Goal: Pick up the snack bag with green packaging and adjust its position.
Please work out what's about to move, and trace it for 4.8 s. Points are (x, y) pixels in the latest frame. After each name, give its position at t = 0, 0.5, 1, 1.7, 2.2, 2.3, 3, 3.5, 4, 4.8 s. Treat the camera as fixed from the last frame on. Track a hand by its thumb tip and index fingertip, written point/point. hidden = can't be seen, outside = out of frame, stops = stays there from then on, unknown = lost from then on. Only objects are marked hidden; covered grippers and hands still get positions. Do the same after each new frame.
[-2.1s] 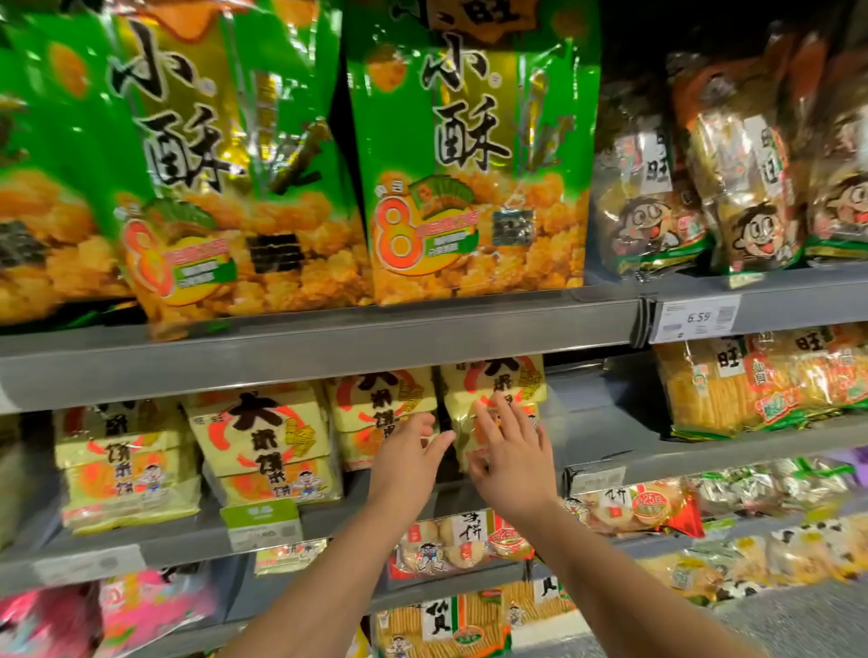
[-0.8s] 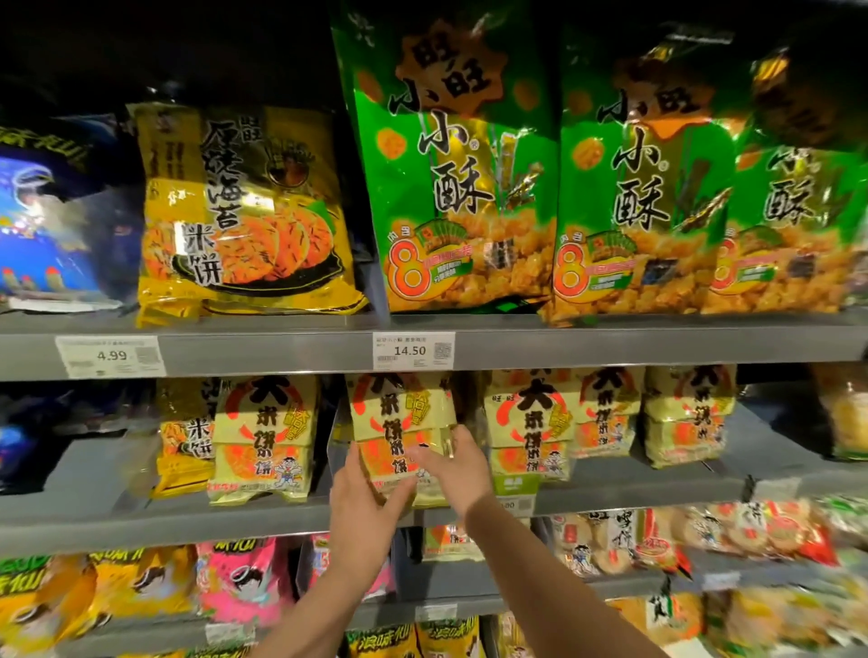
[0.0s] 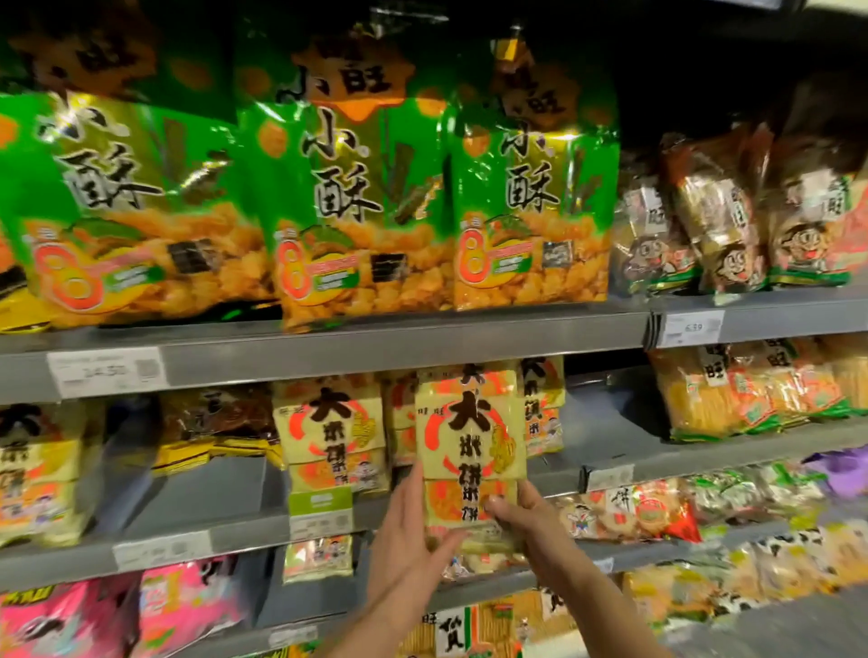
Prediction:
beige rice cracker bag: (471, 454) (448, 416) (437, 411) (443, 417) stops
beige rice cracker bag: (38, 472) (38, 472) (38, 472) (38, 472) (38, 472) (38, 472) outside (83, 518) (376, 498) (553, 427)
left hand: (471, 521)/(407, 447) (450, 454)/(419, 399) (440, 459)/(410, 404) (342, 475)/(348, 464) (1, 514)/(29, 512) outside outside outside/(0, 506) (247, 502)/(266, 506) (461, 448)/(447, 418)
right hand: (480, 509)/(480, 481) (454, 436)/(485, 397) (439, 426)/(462, 393) (373, 467)/(377, 449) (76, 499)/(76, 489) (16, 511)/(42, 476) outside/(53, 457) (99, 527)/(117, 494) (387, 557)/(402, 493) (566, 449)/(556, 427)

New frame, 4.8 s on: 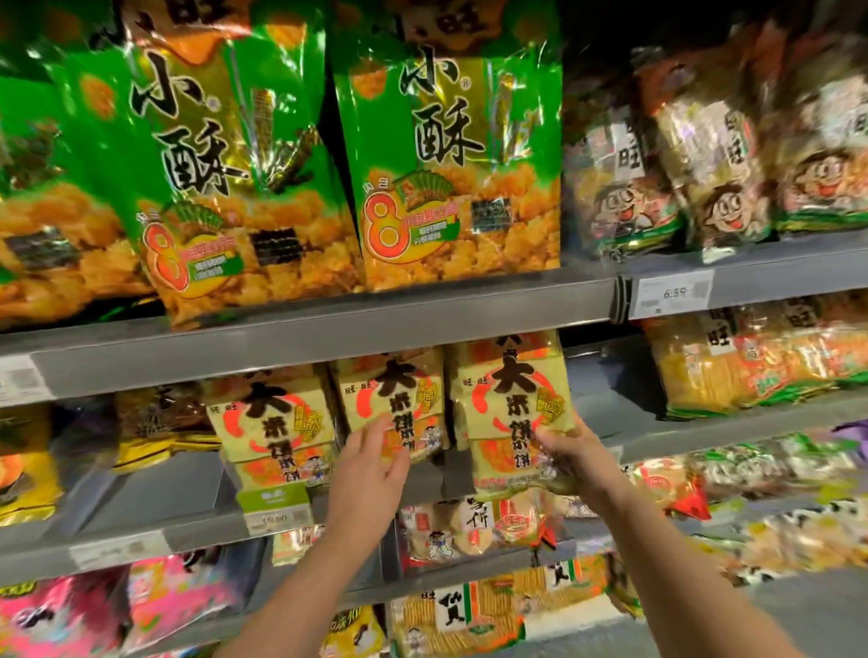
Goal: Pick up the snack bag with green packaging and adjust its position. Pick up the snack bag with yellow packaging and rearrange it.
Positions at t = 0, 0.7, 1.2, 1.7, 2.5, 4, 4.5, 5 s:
beige rice cracker bag: (514, 414) (491, 401) (502, 397) (499, 393) (508, 391) stops
yellow seaweed rice cracker bag: (20, 464) (20, 464) (20, 464) (20, 464) (20, 464) (12, 478) outside (138, 476)
left hand: (406, 441)/(394, 408) (483, 458)/(437, 393) (475, 437)/(443, 379) (467, 445)/(438, 383) (220, 487)/(221, 518) outside outside (30, 493)/(36, 495)
right hand: (528, 438)/(524, 411) (504, 409)/(535, 391) (487, 434)/(526, 392) (459, 395)/(491, 368) (315, 467)/(305, 477) outside outside/(5, 524) (130, 524)/(209, 467)

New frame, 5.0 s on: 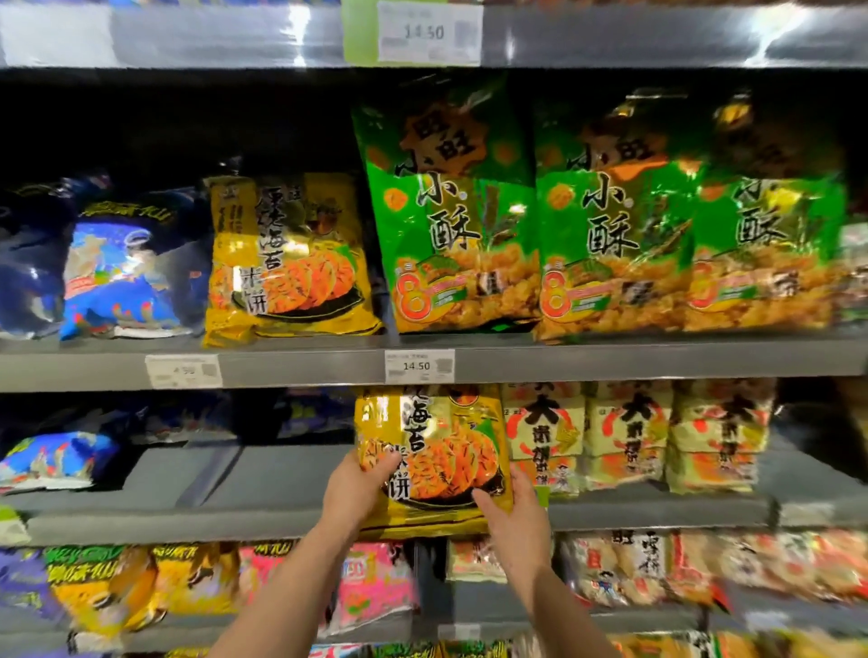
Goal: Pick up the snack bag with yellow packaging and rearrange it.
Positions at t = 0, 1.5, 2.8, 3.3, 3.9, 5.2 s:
yellow seaweed rice cracker bag: (433, 459) (416, 432) (358, 436) (358, 436) hidden hidden
yellow seaweed rice cracker bag: (289, 258) (289, 258) (279, 258) (254, 228) (335, 474) (422, 437)
left hand: (399, 452)/(383, 457) (397, 469)/(404, 456) (259, 316)/(196, 289) (249, 319)/(153, 276) (308, 575)/(200, 529) (419, 507)/(374, 452)
right hand: (474, 486)/(510, 455) (414, 481)/(412, 481) (288, 308)/(349, 285) (270, 303)/(337, 266) (365, 589)/(434, 524) (451, 510)/(464, 460)

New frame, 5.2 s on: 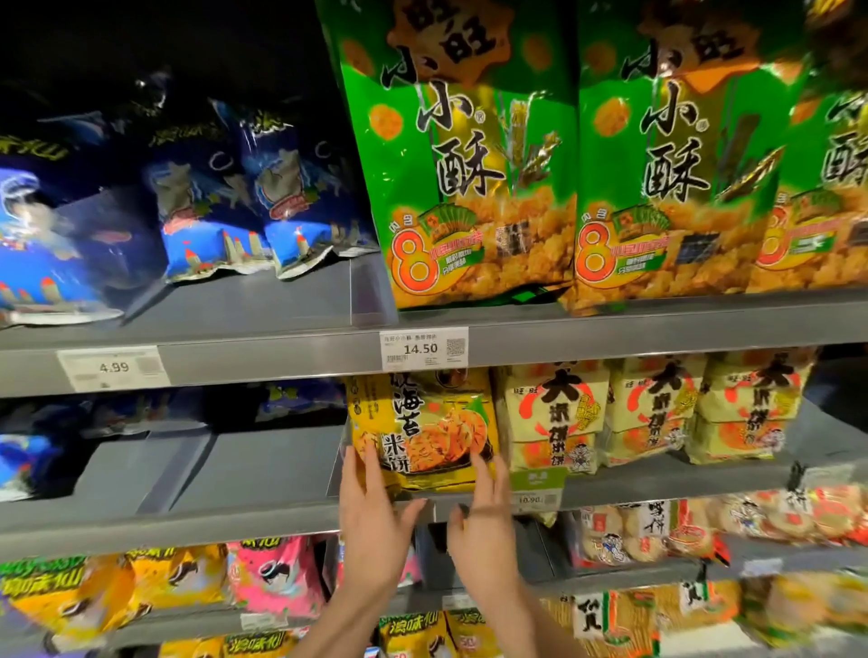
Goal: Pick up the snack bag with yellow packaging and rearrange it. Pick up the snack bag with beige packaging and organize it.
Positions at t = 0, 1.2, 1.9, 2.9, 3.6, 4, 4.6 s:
beige rice cracker bag: hidden (498, 543) (498, 543) (485, 524) (486, 535) (480, 546) (478, 564)
beige rice cracker bag: hidden hidden (543, 509) (543, 509) (539, 487) (532, 486) (537, 550)
left hand: (423, 502)/(367, 443) (496, 573)/(493, 566) (484, 541)/(476, 555) (471, 516)/(451, 514) (467, 521)/(462, 523) (461, 529)/(448, 526) (461, 543)/(440, 536)
right hand: (460, 503)/(472, 446) (550, 557)/(527, 546) (538, 545)/(533, 550) (506, 510)/(511, 502) (514, 483)/(560, 467) (509, 491)/(543, 465) (523, 539)/(553, 501)

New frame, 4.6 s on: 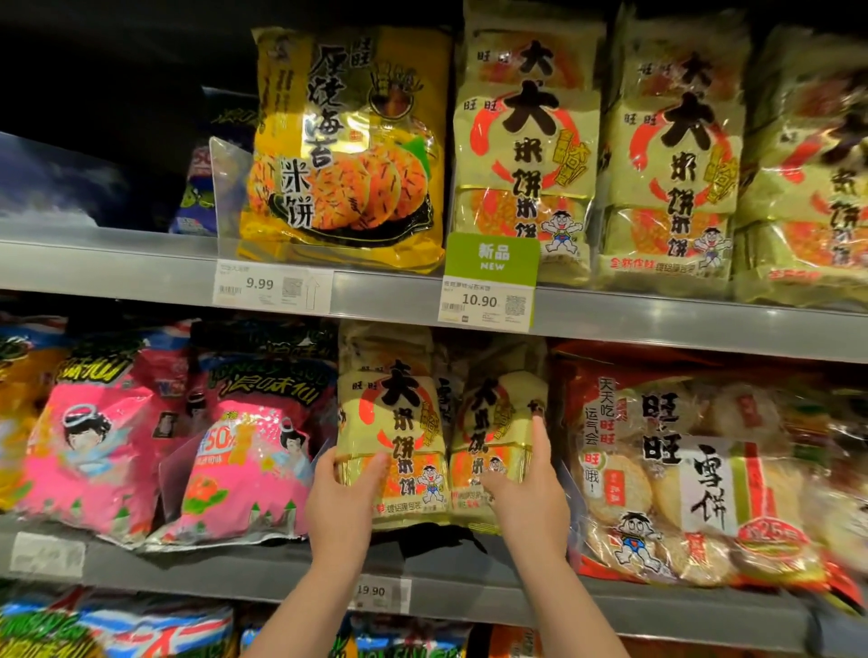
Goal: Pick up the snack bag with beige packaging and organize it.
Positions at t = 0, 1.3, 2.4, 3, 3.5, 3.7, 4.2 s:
beige rice cracker bag: (392, 431) hidden outside (735, 133) (722, 152) (709, 153) (691, 164)
beige rice cracker bag: (496, 437) hidden outside outside outside outside outside

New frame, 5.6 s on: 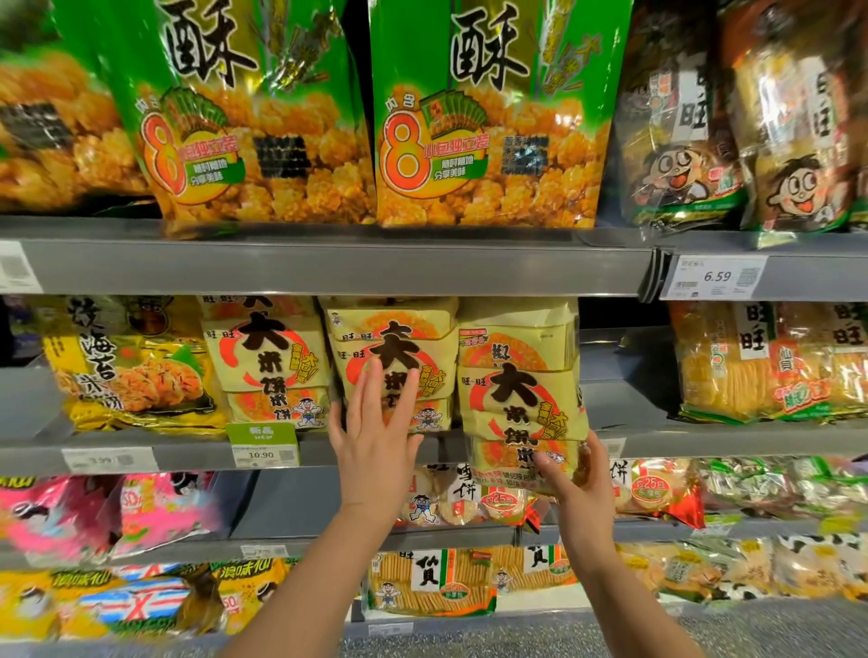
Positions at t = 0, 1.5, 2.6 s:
beige rice cracker bag: (522, 396) (508, 364) (513, 363)
left hand: (417, 441)/(407, 369) (480, 441)/(489, 387) (476, 426)/(478, 368)
right hand: (538, 457)/(560, 423) (526, 421)/(547, 399) (503, 399)/(555, 371)

